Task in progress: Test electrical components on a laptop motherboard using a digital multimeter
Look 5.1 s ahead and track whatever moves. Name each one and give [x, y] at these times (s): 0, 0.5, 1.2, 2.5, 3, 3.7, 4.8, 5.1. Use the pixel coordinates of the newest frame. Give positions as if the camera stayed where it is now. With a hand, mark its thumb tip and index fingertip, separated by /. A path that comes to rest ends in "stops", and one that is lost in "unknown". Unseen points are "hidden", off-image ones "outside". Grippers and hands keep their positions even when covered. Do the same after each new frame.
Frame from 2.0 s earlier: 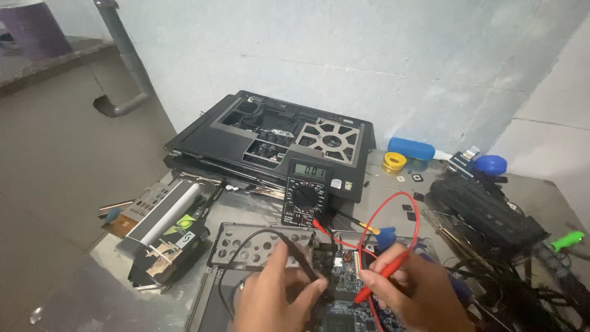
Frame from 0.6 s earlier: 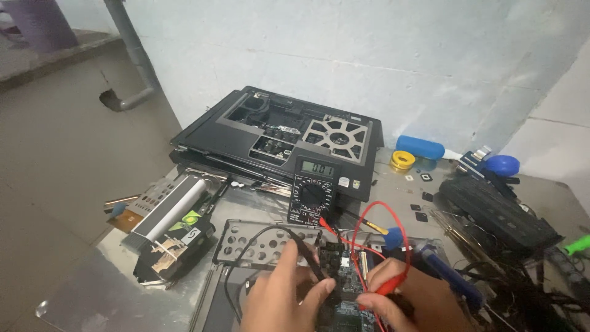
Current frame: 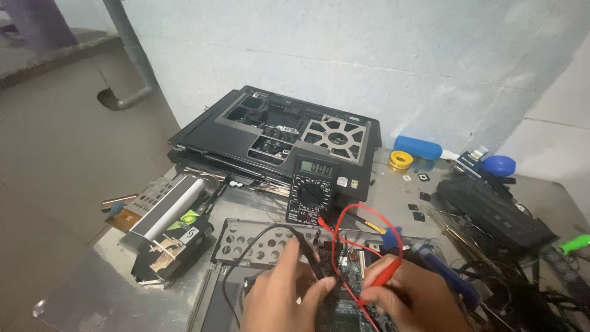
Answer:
red multimeter probe: [380, 280] [395, 266] [395, 270] [390, 277] [391, 277] [391, 277] [390, 270] [387, 273]
right hand: [367, 286]/[371, 299] [381, 264]/[386, 272] [382, 265]/[391, 282] [375, 276]/[385, 286] [376, 281]/[387, 285] [377, 277]/[385, 285] [377, 272]/[379, 266] [372, 278]/[385, 274]

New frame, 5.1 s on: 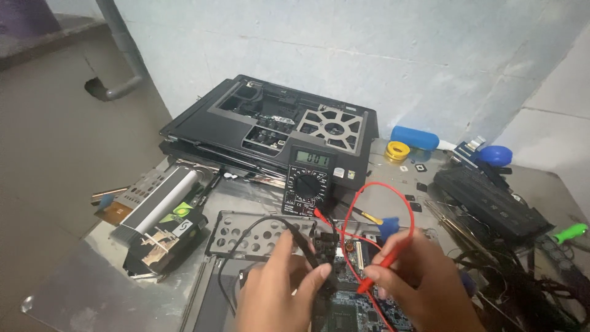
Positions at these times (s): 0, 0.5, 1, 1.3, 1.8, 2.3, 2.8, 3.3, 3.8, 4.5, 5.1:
red multimeter probe: [384, 264] [383, 267] [384, 269] [389, 272] [389, 277] [392, 275] stops
left hand: [325, 268]/[306, 259] [327, 265]/[316, 259] [328, 270]/[319, 265] stops
right hand: [369, 269]/[383, 265] [368, 273]/[383, 269] [367, 275]/[384, 271] [369, 273]/[389, 275] [371, 277]/[389, 278] [371, 275]/[394, 284] stops

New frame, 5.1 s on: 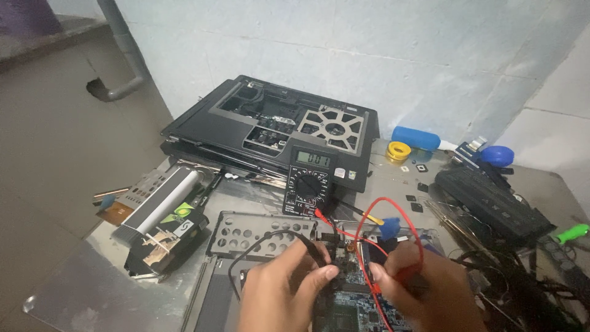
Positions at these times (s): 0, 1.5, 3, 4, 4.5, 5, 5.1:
black multimeter probe: [318, 258] [325, 265] [308, 264] [303, 260] stops
left hand: [330, 272]/[324, 265] [336, 282]/[335, 277] [318, 274]/[317, 280] [314, 273]/[312, 272] stops
right hand: [375, 273]/[397, 283] [368, 282]/[388, 293] [372, 281]/[398, 294] [376, 277]/[401, 289] [375, 276]/[408, 296] stops

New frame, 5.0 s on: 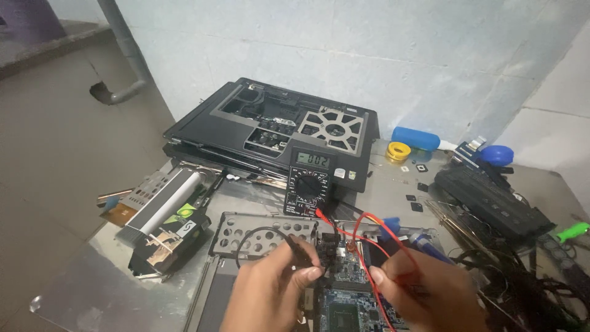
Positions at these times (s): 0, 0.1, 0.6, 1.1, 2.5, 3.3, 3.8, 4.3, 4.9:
red multimeter probe: [399, 280] [398, 280] [392, 283] [388, 284] [397, 282] [399, 280] [391, 269] [383, 268] [384, 270]
black multimeter probe: [303, 258] [303, 258] [319, 266] [321, 268] [311, 265] [304, 260] [300, 257] [304, 258] [306, 261]
left hand: [317, 266]/[313, 271] [314, 267]/[313, 272] [327, 282]/[330, 279] [328, 284]/[335, 281] [317, 280]/[322, 278] [310, 271]/[315, 271] [311, 266]/[310, 263] [312, 273]/[311, 264] [314, 269]/[308, 268]
right hand: [376, 275]/[406, 297] [375, 273]/[410, 295] [373, 282]/[392, 292] [364, 289]/[382, 291] [377, 276]/[404, 294] [377, 277]/[410, 293] [377, 267]/[389, 267] [368, 261]/[383, 270] [367, 263]/[382, 271]

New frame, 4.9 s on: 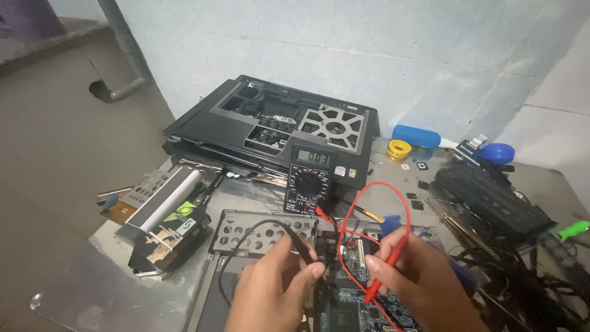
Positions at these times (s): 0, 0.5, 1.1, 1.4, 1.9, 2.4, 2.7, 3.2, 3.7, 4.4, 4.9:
left hand: [317, 267]/[310, 265] [321, 268]/[307, 265] [319, 267]/[312, 264] [321, 266]/[311, 265] [321, 266]/[309, 267] [323, 265]/[298, 264] [322, 266]/[306, 264] [322, 267]/[305, 265] [323, 267]/[302, 264] stops
right hand: [370, 261]/[384, 269] [368, 263]/[383, 269] [368, 263]/[386, 271] [369, 263]/[388, 271] [368, 263]/[386, 270] [367, 263]/[387, 271] [367, 264]/[386, 270] [365, 266]/[381, 270] [367, 274]/[372, 245] [381, 247]/[372, 252] [382, 249]/[373, 250]

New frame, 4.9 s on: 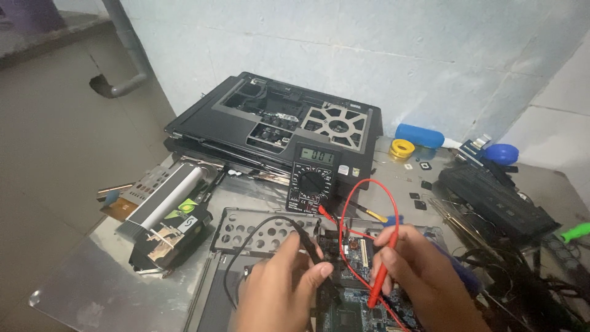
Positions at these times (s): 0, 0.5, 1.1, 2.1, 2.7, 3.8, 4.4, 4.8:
red multimeter probe: [383, 269] [383, 270] [384, 270] [385, 270] [385, 276] [387, 273] [382, 287] [385, 280]
left hand: [325, 265]/[301, 264] [326, 264]/[298, 267] [327, 262]/[301, 265] [325, 263]/[298, 270] [325, 265]/[309, 265] [324, 264]/[306, 263] [324, 269]/[315, 261] [321, 269]/[313, 259]
right hand: [384, 249]/[375, 250] [383, 249]/[375, 252] [380, 250]/[379, 261] [383, 250]/[384, 263] [381, 269]/[386, 276] [384, 257]/[384, 266] [376, 286]/[381, 294] [372, 288]/[386, 283]

